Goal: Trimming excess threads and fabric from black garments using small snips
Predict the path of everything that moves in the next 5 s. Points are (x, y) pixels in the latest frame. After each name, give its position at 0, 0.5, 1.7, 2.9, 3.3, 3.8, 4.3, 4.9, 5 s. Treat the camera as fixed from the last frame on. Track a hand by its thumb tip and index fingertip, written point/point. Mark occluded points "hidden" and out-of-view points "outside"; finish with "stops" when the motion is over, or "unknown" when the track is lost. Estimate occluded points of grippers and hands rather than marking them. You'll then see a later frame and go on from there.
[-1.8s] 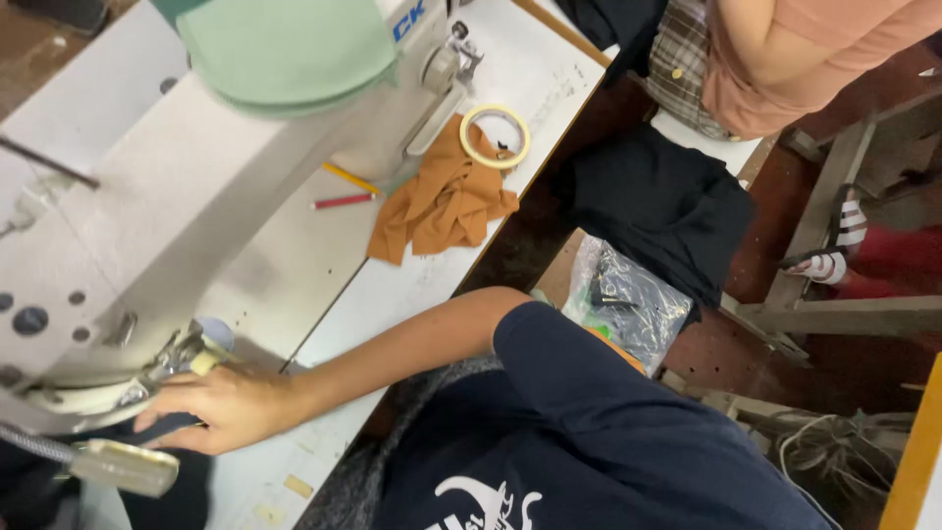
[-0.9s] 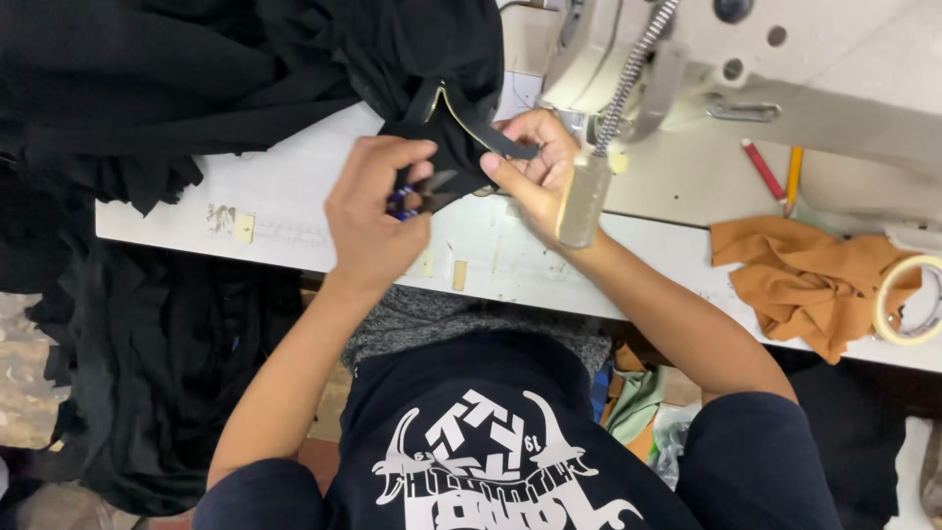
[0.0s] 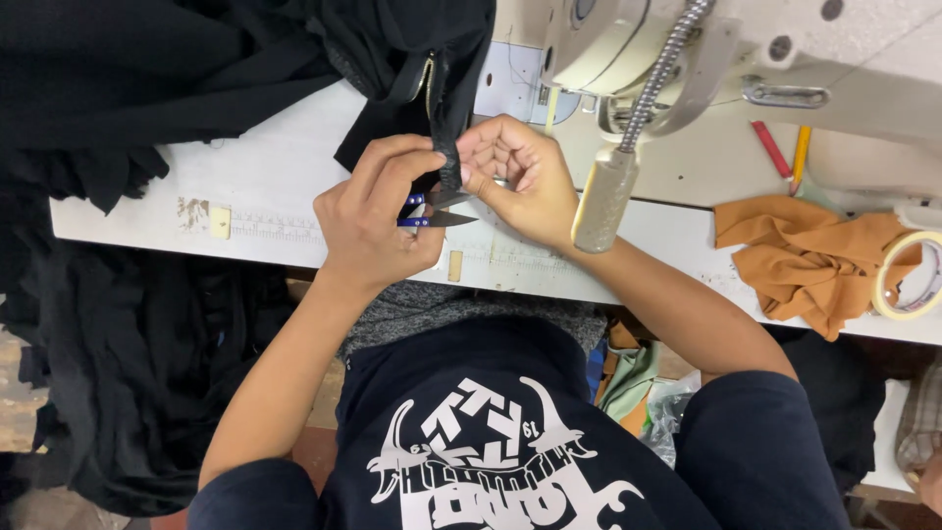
blue-handled thread snips: (430, 212) (418, 173) (415, 195) (445, 172) (448, 171) (440, 177) stops
black garment with zipper: (361, 52) (374, 58) (380, 108) (381, 121) (382, 122) (380, 125) (382, 130) stops
left hand: (418, 194)/(437, 158) (440, 153)/(432, 160) (424, 200)/(402, 174) (442, 185)/(423, 181) (444, 183)/(424, 182) (440, 187)/(417, 180) stops
right hand: (454, 175)/(459, 153) (454, 176)/(475, 133) (452, 180)/(448, 144) (452, 174)/(452, 130) (453, 175)/(453, 130) (453, 178)/(453, 133) (451, 179)/(449, 137) (450, 180)/(453, 124) (447, 183)/(452, 124)

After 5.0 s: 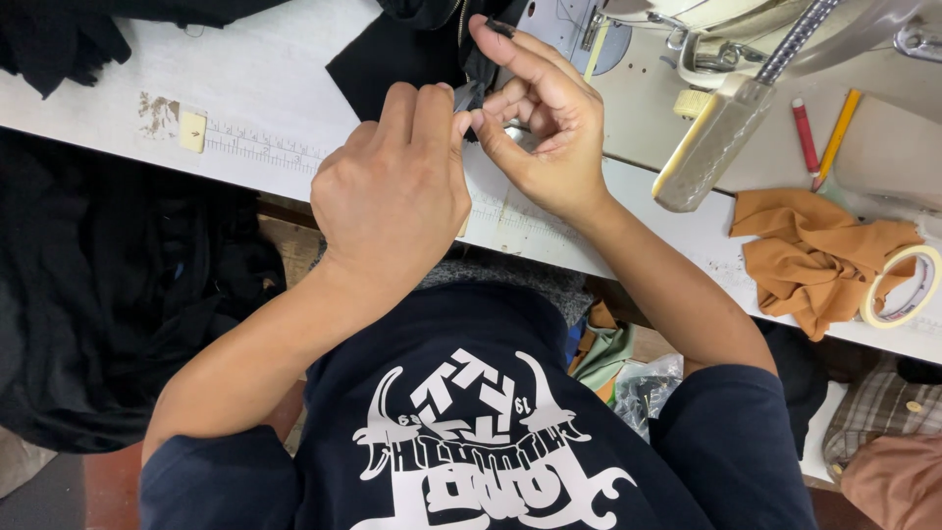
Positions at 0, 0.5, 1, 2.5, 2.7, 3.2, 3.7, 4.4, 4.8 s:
blue-handled thread snips: (464, 99) (427, 64) (406, 84) (466, 100) (488, 72) (519, 77) (524, 81) (538, 98) (529, 101)
black garment with zipper: (400, 37) (435, 90) (433, 7) outside outside outside outside outside outside
left hand: (462, 109)/(433, 105) (485, 99)/(436, 18) (444, 72)/(435, 63) (501, 97)/(489, 89) (527, 62)/(519, 62) (534, 101)/(556, 72) (535, 103)/(520, 99) (531, 108)/(530, 103) (549, 116)/(572, 92)
right hand: (468, 113)/(487, 40) (465, 115)/(480, 50) (513, 77)/(505, 36) (522, 153)/(561, 108) (548, 134)/(573, 99) (619, 125)/(623, 112) (577, 138)/(601, 116) (612, 141)/(604, 113) (563, 151)/(597, 112)

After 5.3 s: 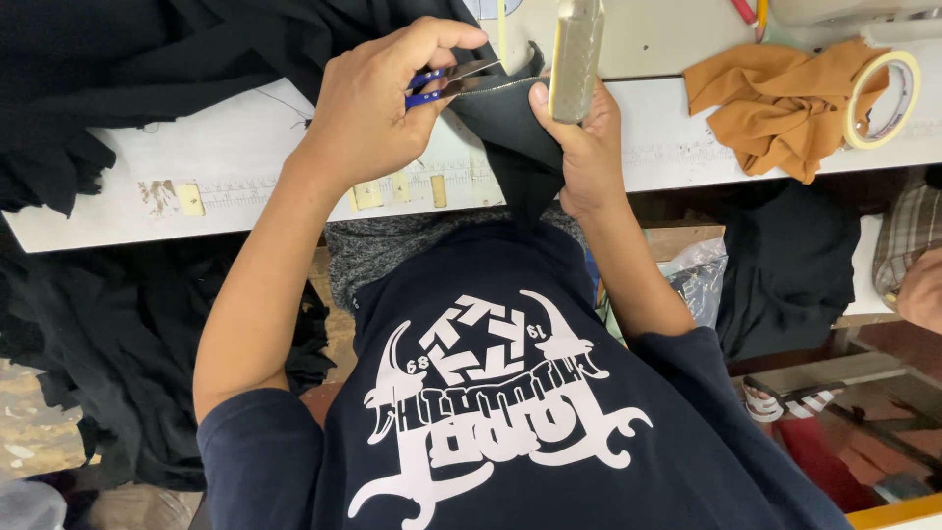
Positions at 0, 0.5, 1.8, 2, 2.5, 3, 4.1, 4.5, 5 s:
blue-handled thread snips: (447, 82) (481, 146) (447, 183) (448, 161) (448, 143) (446, 125) (420, 129) (431, 201) (381, 212)
black garment with zipper: (302, 37) (359, 53) (367, 108) (360, 104) (357, 101) (355, 105) (334, 106) (372, 111) (368, 117)
left hand: (443, 94)/(477, 40) (495, 148)/(508, 105) (463, 181)/(443, 129) (455, 167)/(446, 121) (449, 155)/(436, 111) (439, 140)/(437, 111) (447, 131)/(426, 114) (417, 186)/(437, 184) (400, 192)/(405, 192)
right hand: (534, 89)/(544, 86) (525, 127)/(525, 137) (460, 137)/(456, 146) (456, 124)/(453, 130) (459, 129)/(454, 122) (455, 129)/(453, 122) (456, 139)/(453, 137) (483, 139)/(458, 157) (428, 85)/(479, 115)

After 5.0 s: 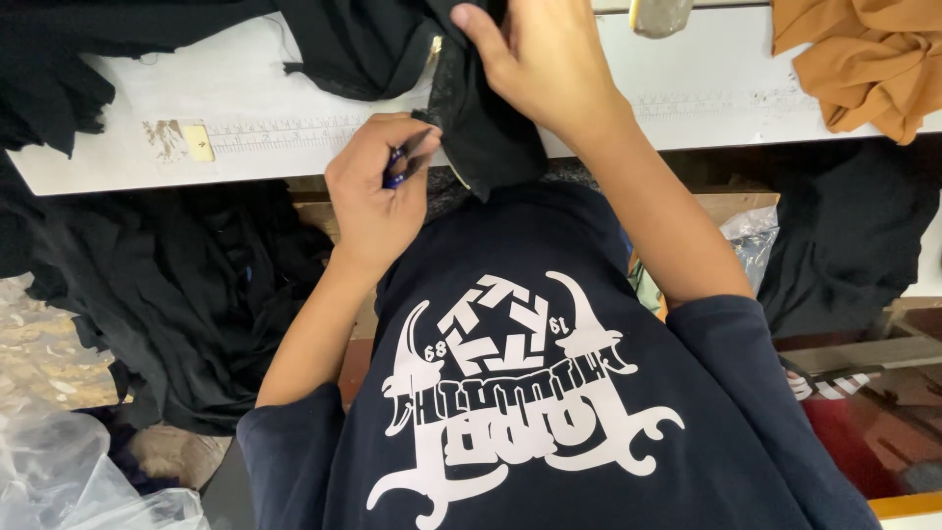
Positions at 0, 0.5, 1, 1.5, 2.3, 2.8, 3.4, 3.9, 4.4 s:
blue-handled thread snips: (403, 158) (323, 66) (340, 53) (356, 49) (351, 38) (364, 50) (396, 81) outside outside
black garment with zipper: (390, 44) (375, 8) outside outside outside outside outside outside outside
left hand: (425, 135)/(431, 135) (373, 59)/(364, 45) (391, 54)/(390, 38) (396, 51)/(400, 41) (411, 41)/(413, 6) (407, 30)/outside (370, 72)/(391, 44) outside/(394, 18) outside
right hand: (461, 8)/(518, 48) outside outside outside (429, 56)/outside (416, 63)/outside (420, 44)/outside (411, 11)/(416, 43) outside

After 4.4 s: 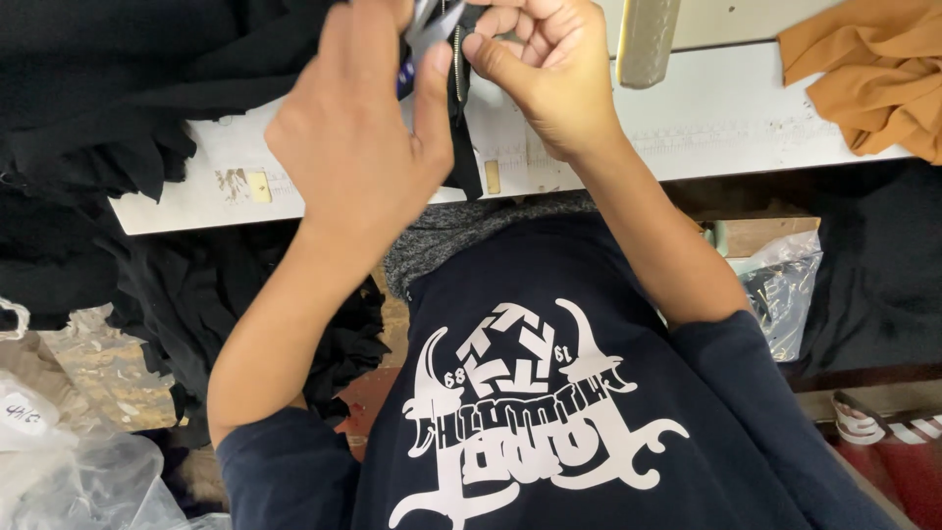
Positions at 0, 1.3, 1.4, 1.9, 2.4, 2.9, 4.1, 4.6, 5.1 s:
blue-handled thread snips: (422, 41) (461, 34) (461, 35) (461, 35) (464, 42) (459, 45) (442, 56) (399, 55) (376, 50)
black garment with zipper: (280, 44) (318, 38) (318, 39) (318, 41) (324, 46) (320, 49) (280, 50) (284, 52) (267, 53)
left hand: (437, 43)/(403, 13) (458, 59)/(431, 51) (459, 58)/(432, 55) (455, 59)/(428, 60) (455, 67)/(429, 80) (452, 68)/(422, 76) (489, 72)/(470, 43) (451, 49)/(431, 44) (429, 37)/(368, 25)
right hand: (465, 42)/(478, 16) (476, 31)/(494, 16) (477, 33)/(496, 13) (480, 40)/outside (473, 48)/(492, 13) (473, 52)/(492, 17) (469, 85)/(516, 27) (455, 80)/(490, 17) (441, 76)/(433, 61)

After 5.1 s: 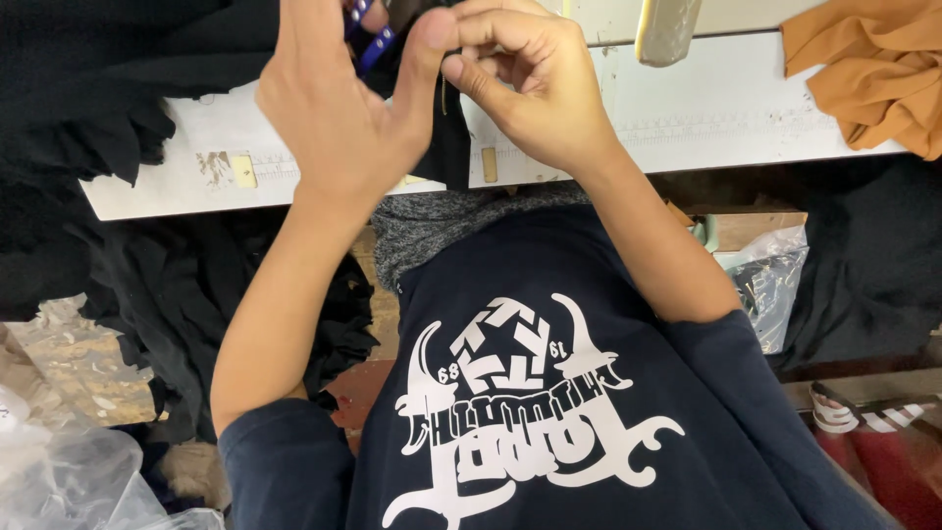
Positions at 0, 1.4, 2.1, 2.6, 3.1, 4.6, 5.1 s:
blue-handled thread snips: (377, 29) (481, 39) (476, 43) (706, 183) (706, 165) (397, 62) (393, 48)
black garment with zipper: (258, 29) (331, 21) (337, 22) (662, 60) (663, 16) (269, 5) (260, 34)
left hand: (435, 16)/(368, 2) (487, 48)/(446, 68) (471, 48)/(437, 86) (714, 227)/(747, 150) (691, 184)/(694, 158) (414, 50)/outside (386, 67)/outside
right hand: (442, 61)/(433, 44) (491, 42)/outside (472, 55)/outside (696, 215)/(723, 196) (683, 183)/(734, 184) (453, 75)/(453, 76) (429, 84)/(424, 77)

